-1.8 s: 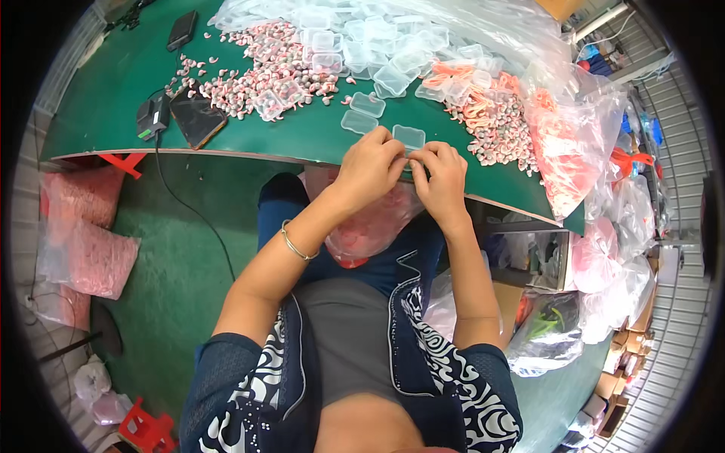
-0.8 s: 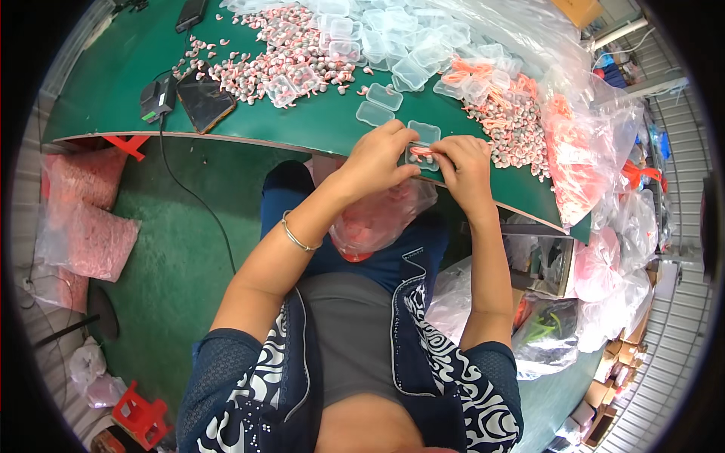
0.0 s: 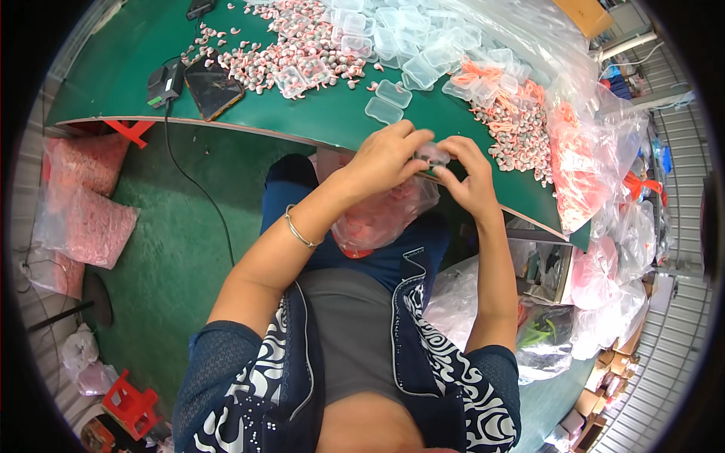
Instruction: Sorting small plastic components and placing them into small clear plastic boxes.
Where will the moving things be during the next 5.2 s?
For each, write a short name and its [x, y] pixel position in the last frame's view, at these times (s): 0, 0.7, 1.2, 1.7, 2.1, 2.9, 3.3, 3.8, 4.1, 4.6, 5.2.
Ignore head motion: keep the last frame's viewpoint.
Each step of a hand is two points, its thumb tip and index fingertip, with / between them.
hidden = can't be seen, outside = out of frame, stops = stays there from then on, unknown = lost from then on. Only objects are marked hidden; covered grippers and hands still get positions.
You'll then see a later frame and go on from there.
clear hinged plastic box: [432, 155] [416, 169] [394, 188] hidden hidden hidden hidden hidden hidden hidden hidden
clear hinged plastic box: [389, 102] [389, 102] [389, 101] [415, 131] [415, 130] [415, 130] [412, 130] [417, 131] [417, 133] [419, 133] [423, 141]
coiled orange cord: hidden hidden hidden hidden hidden hidden hidden [503, 121] [460, 128] [420, 138] [420, 141]
small pink and grey earplug: hidden hidden hidden hidden [378, 66] [409, 144] [411, 141] [411, 141] [411, 141] hidden hidden
small pink and grey earplug: hidden hidden hidden hidden [487, 120] [419, 150] [426, 148] [426, 148] [426, 148] [426, 148] hidden
left hand: [424, 164]/[429, 136] [411, 176]/[403, 163] [390, 195]/[387, 181] [383, 135]/[391, 123] [372, 82]/[371, 82] [407, 141]/[406, 135] [408, 149]/[403, 136] [408, 155]/[412, 126] [408, 156]/[413, 127] [409, 159]/[413, 128] [408, 158]/[419, 121]
right hand: [438, 167]/[441, 146] [416, 173]/[417, 161] [389, 135]/[391, 114] [418, 157]/[421, 151] [482, 126]/[484, 122] [419, 148]/[425, 146] [494, 130]/[493, 123] [507, 128]/[506, 123] [473, 136]/[472, 130] [434, 126]/[432, 115] [442, 145]/[444, 135]

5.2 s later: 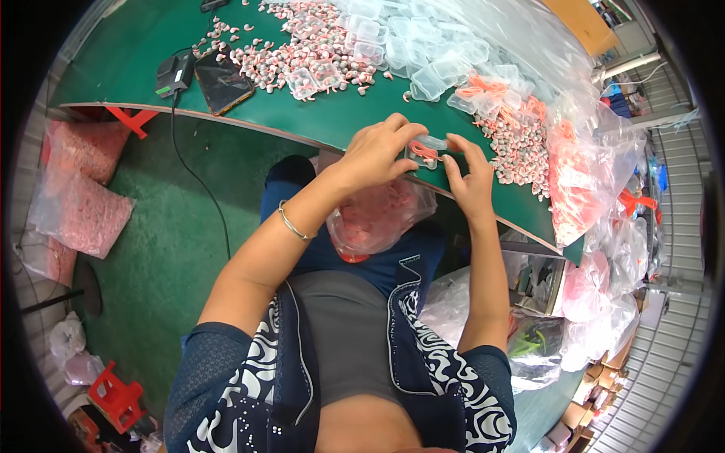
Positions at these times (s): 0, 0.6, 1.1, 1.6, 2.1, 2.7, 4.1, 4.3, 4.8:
clear hinged plastic box: [428, 83] [428, 83] [428, 83] [428, 83] [428, 83] [436, 86] [431, 147] stops
left hand: [411, 167]/[424, 131] [411, 166]/[423, 134] [415, 164]/[422, 137] [418, 163]/[422, 148] [415, 162]/[410, 153] [396, 219]/[397, 207] [391, 100]/[394, 94] [398, 105]/[398, 100] [416, 139]/[414, 131]
right hand: [445, 156]/[447, 147] [439, 165]/[441, 160] [428, 186]/[438, 162] [438, 176]/[453, 155] [422, 168]/[423, 157] [433, 98]/[434, 79] [473, 122]/[479, 118] [474, 119]/[478, 118] [472, 135]/[469, 130]

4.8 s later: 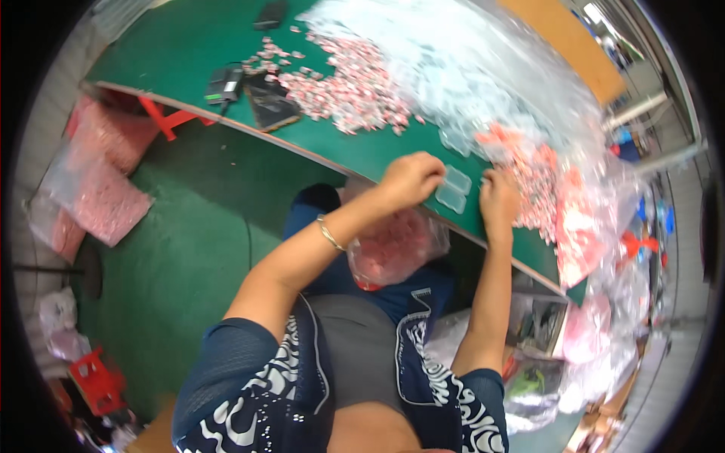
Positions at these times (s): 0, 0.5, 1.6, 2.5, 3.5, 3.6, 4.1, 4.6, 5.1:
coiled orange cord: hidden hidden hidden [506, 140] [444, 207] stops
left hand: [440, 180]/[439, 173] [446, 198]/[445, 192] [444, 209]/[448, 186] [436, 222]/[444, 196] stops
right hand: [489, 180]/[487, 175] [459, 205]/[460, 202] [503, 176]/[504, 165] [517, 148]/[514, 141] [452, 219]/[457, 202] [450, 222]/[457, 202] [441, 237]/[468, 211] [469, 209]/[475, 192] [460, 201]/[465, 186]

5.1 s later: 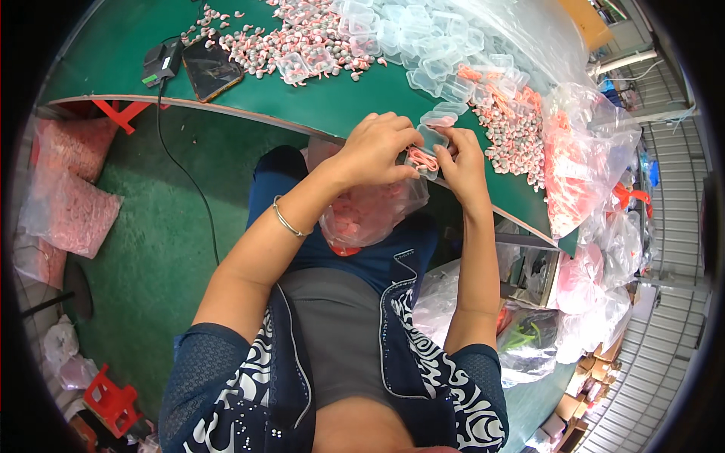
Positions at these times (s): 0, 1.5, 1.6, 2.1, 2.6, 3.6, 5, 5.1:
clear hinged plastic box: [428, 152] [419, 158] [422, 160] [411, 179] hidden hidden hidden hidden
clear hinged plastic box: [444, 114] [444, 114] [444, 114] [444, 114] [447, 129] [412, 136] [418, 140] [419, 140]
coiled orange cord: [423, 160] [420, 157] [419, 161] [413, 183] hidden hidden hidden hidden
coiled orange cord: [442, 120] [442, 120] [442, 120] [442, 120] [443, 135] [436, 116] [437, 114] [446, 113]
left hand: [413, 176]/[417, 147] [407, 163]/[410, 143] [409, 163]/[417, 144] [406, 184]/[399, 175] [399, 191]/[399, 181] [372, 87]/[371, 82] [404, 160]/[412, 132] [405, 161]/[413, 132]
right hand: [436, 148]/[439, 132] [420, 174]/[427, 154] [420, 171]/[429, 153] [435, 153]/[440, 137] [430, 145]/[460, 111] [484, 156]/[485, 150] [441, 115]/[443, 112] [449, 119]/[449, 113]

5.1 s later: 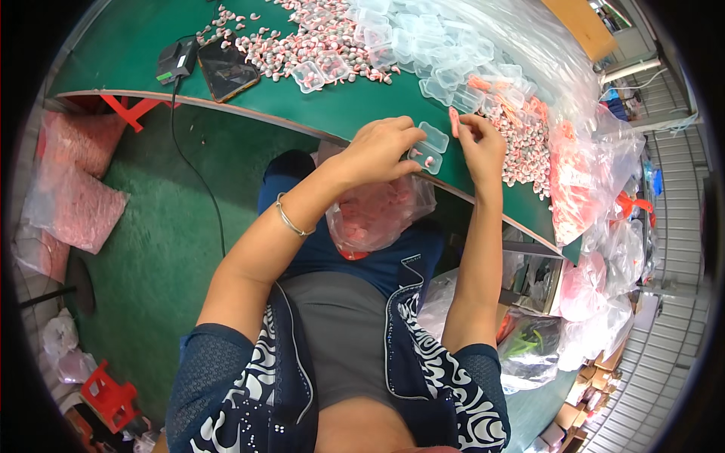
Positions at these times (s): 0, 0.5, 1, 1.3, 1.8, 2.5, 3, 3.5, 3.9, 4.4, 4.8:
clear hinged plastic box: hidden [436, 91] [436, 91] [436, 91] [436, 91] [436, 91] [436, 87] [430, 139] [427, 139] [427, 139] [431, 134]
clear hinged plastic box: hidden hidden hidden hidden hidden hidden hidden [380, 49] [397, 72] [397, 82] [397, 82]
coiled orange cord: [454, 121] [426, 151] [427, 153] [428, 153] [425, 153] hidden hidden hidden hidden hidden hidden
left hand: [415, 167]/[422, 139] [413, 168]/[421, 138] [416, 167]/[428, 127] [417, 169]/[426, 128] [418, 169]/[424, 127] [419, 155]/[413, 148] [405, 206]/[400, 197] [389, 77]/[393, 74] [394, 98]/[398, 98] [404, 119]/[406, 109] [419, 151]/[422, 142]
right hand: [458, 127]/[457, 121] [442, 144]/[439, 136] [447, 148]/[451, 136] [453, 154]/[455, 143] [436, 168]/[442, 153] [426, 158]/[428, 151] [445, 104]/[450, 99] [447, 163]/[451, 155] [498, 149]/[501, 146] [469, 152]/[472, 146] [437, 156]/[436, 148]

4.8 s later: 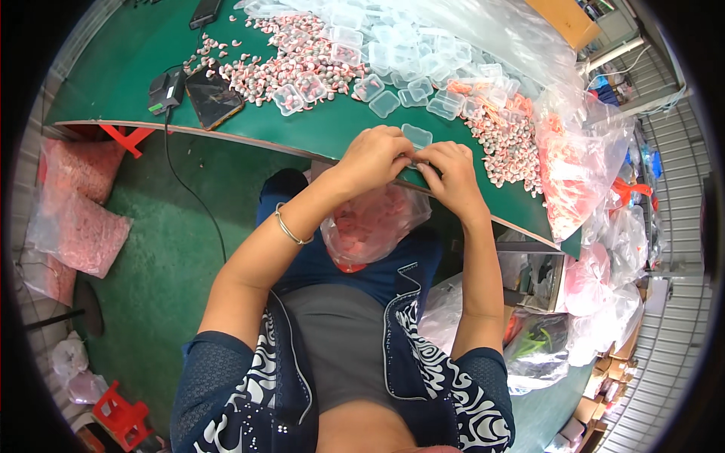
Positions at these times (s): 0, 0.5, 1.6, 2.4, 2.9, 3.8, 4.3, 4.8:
coiled orange cord: [460, 87] [459, 89] [414, 152] [409, 157] stops
left hand: [404, 162]/[407, 153] [408, 167]/[407, 145] [406, 174]/[408, 145] [408, 174]/[408, 145] [408, 173]/[410, 137] [389, 154]/[387, 149] [401, 151]/[395, 150] [392, 168]/[399, 155]
right hand: [423, 165]/[421, 157] [468, 93]/[466, 85] [423, 161]/[425, 155] [429, 162]/[427, 154] [432, 145]/[435, 135] [424, 160]/[431, 152] stops

